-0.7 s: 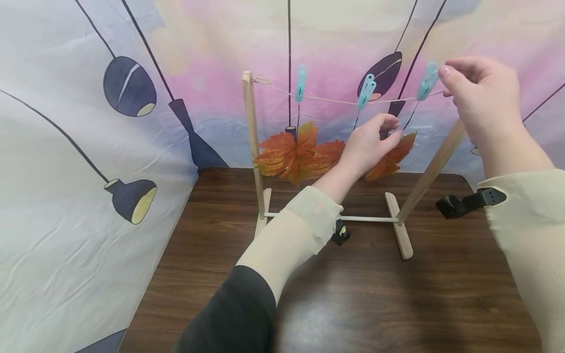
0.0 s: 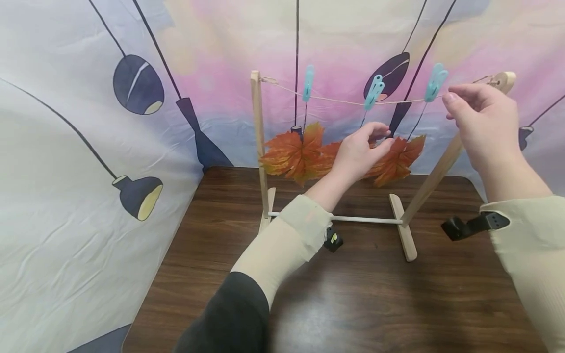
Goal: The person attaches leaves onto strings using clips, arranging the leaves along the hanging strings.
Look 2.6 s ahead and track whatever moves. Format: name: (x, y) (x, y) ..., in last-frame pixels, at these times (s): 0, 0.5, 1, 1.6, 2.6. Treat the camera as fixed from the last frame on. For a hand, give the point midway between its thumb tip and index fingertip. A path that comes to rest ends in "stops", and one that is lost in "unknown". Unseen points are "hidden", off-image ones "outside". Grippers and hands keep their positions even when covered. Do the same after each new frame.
left hand: (386, 136) (372, 136) (356, 146) (339, 163) (304, 197)
right hand: (440, 91) (434, 108) (423, 137) (411, 164) (397, 200)

